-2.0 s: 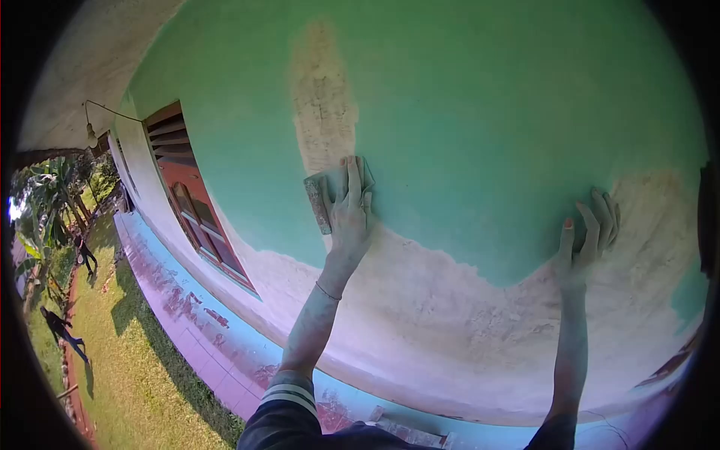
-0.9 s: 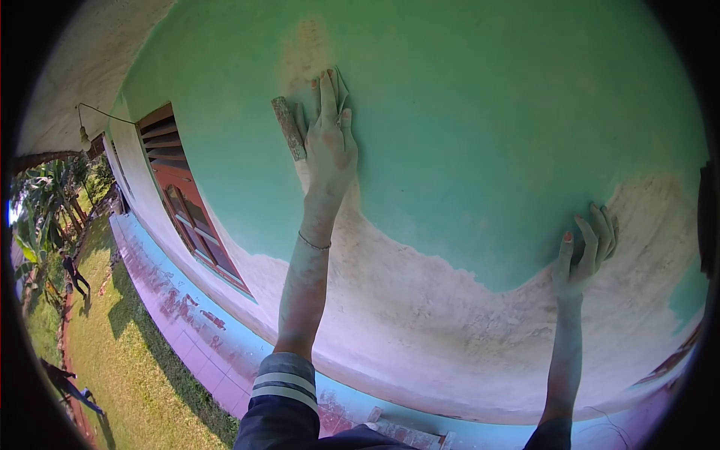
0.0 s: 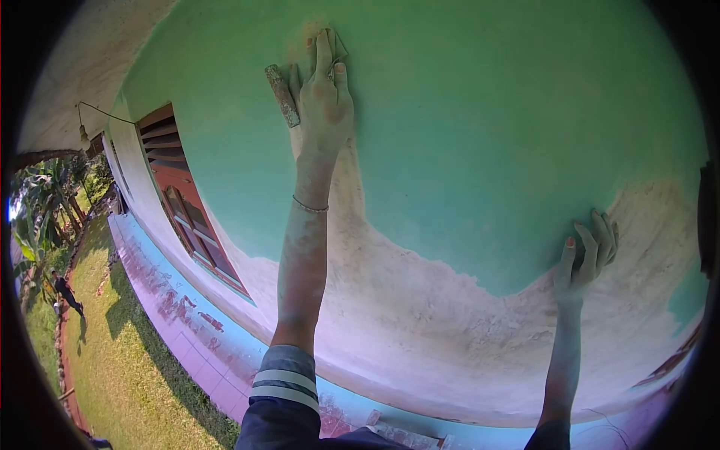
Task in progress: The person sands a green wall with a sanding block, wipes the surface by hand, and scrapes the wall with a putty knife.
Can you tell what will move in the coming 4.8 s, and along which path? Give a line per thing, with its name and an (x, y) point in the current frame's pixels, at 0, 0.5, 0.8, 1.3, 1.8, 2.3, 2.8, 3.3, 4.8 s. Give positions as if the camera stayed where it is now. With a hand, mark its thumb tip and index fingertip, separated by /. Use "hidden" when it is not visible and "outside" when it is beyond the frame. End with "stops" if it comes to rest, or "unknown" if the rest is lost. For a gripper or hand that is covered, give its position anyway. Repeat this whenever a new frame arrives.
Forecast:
folded sandpaper sheet: (306, 81) (297, 59) (312, 126) (283, 93) (277, 101) (306, 148) (344, 215) (350, 235) (348, 259)
left hand: (343, 86)/(326, 52) (336, 58)/(313, 29) (344, 111)/(322, 78) (316, 77)/(294, 52) (315, 84)/(299, 55) (347, 133)/(332, 98) (380, 204)/(375, 173) (383, 227)/(378, 201) (377, 250)/(369, 223)
right hand: (574, 237)/(579, 221) (574, 237)/(577, 221) (572, 237)/(577, 222) (572, 241)/(577, 224) (570, 242)/(575, 226) (571, 244)/(575, 228) (568, 248)/(576, 230) stops

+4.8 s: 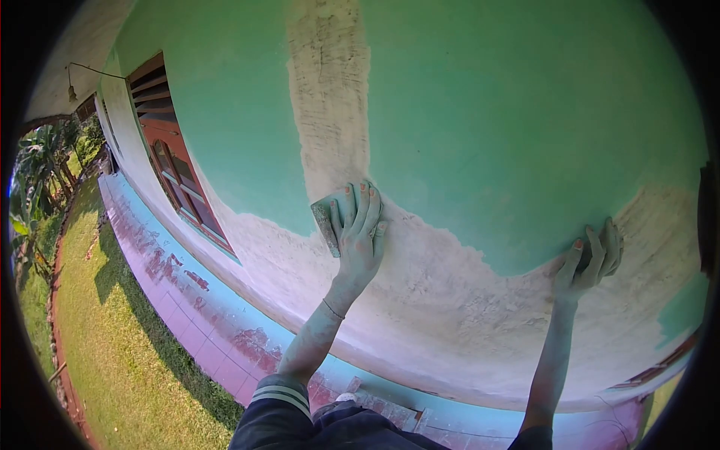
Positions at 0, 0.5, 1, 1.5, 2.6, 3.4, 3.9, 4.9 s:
folded sandpaper sheet: (343, 219) (349, 226) (344, 202) (340, 200) (326, 155) (337, 176) (334, 145) (427, 314)
left hand: (377, 212)/(370, 181) (380, 213)/(374, 181) (381, 199)/(375, 165) (378, 196)/(369, 161) (371, 144)/(349, 107) (389, 173)/(359, 136) (384, 150)/(353, 113) (443, 330)/(443, 311)
right hand: (582, 239)/(592, 224) (581, 241)/(590, 227) (580, 242)/(590, 228) (580, 244)/(588, 229) (579, 245)/(589, 232) (579, 245)/(586, 234) (580, 245)/(588, 233) (568, 254)/(584, 235)

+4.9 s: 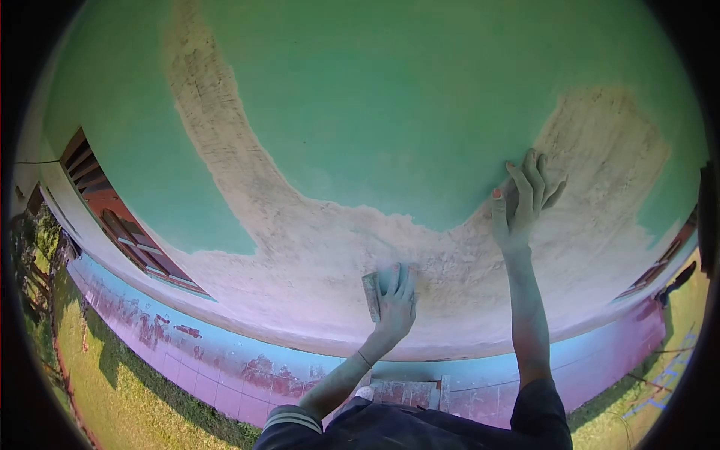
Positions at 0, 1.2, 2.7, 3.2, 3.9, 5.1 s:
folded sandpaper sheet: (387, 291) (414, 327) (570, 177) (603, 111) (603, 107) (590, 130)
left hand: (409, 301)/(402, 284) (412, 323)/(414, 322) (332, 275)/(299, 247) (339, 284)/(302, 250) stops
right hand: (500, 190)/(511, 166) (435, 343)/(439, 335) (542, 163)/(567, 141) (569, 86)/(583, 62) (550, 127)/(572, 102) (564, 115)/(581, 94)

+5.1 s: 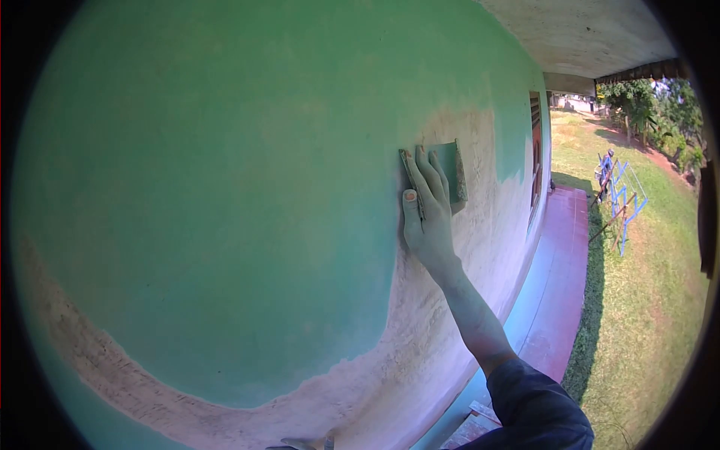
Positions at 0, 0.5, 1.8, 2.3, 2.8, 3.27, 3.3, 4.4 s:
folded sandpaper sheet: (434, 179) (428, 196) (440, 139) (465, 122) (441, 132) (456, 119) (466, 116) (420, 165)
right hand: (407, 187)/(409, 153) (405, 192)/(404, 158) (421, 140)/(421, 113) (440, 130)/(435, 106) (422, 140)/(419, 113) (437, 127)/(431, 103) (436, 127)/(431, 102) (417, 172)/(404, 141)

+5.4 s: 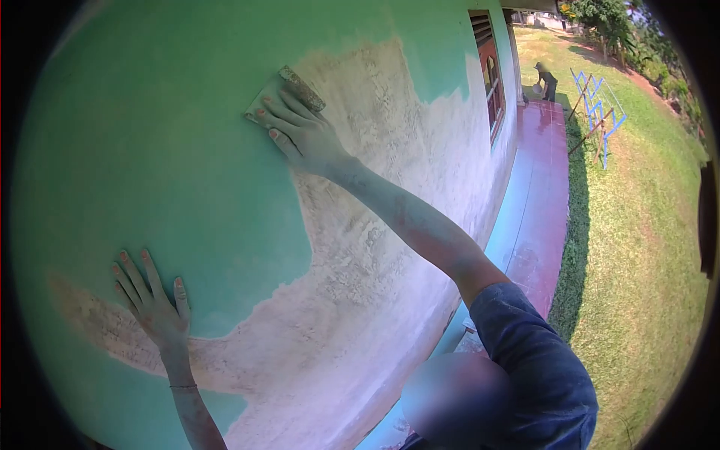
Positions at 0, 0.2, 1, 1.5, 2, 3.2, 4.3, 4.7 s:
folded sandpaper sheet: (286, 102) (270, 145) (319, 119) (318, 118) (343, 229) (342, 257) (341, 262) (339, 272)
left hand: (172, 278)/(140, 248) (178, 290)/(138, 271) (91, 274)/(57, 252) (72, 254)/(45, 230) unknown
right hand: (272, 138)/(262, 116) (267, 161)/(254, 139) (293, 149)/(299, 118) (291, 124)/(292, 98) (332, 250)/(316, 230) (333, 279)/(314, 259) (326, 283)/(313, 257) (320, 282)/(316, 257)

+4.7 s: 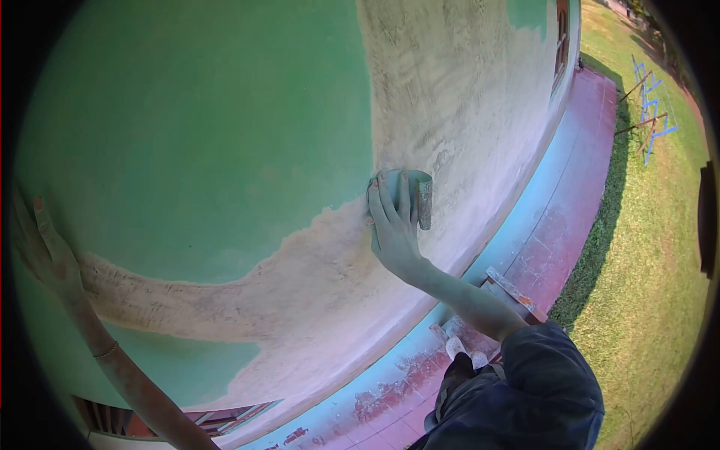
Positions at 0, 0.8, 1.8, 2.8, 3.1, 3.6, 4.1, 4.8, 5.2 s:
folded sandpaper sheet: (403, 199) (398, 191) (403, 164) (407, 70) (391, 203) (392, 187) (390, 175) (412, 26) hidden
right hand: (374, 210)/(375, 176) (362, 196)/(372, 157) (364, 177)/(378, 137) (358, 85)/(374, 44) (357, 203)/(363, 165) (358, 176)/(365, 136) (353, 190)/(360, 149) (365, 37)/(373, 2) (489, 307)/(488, 307)

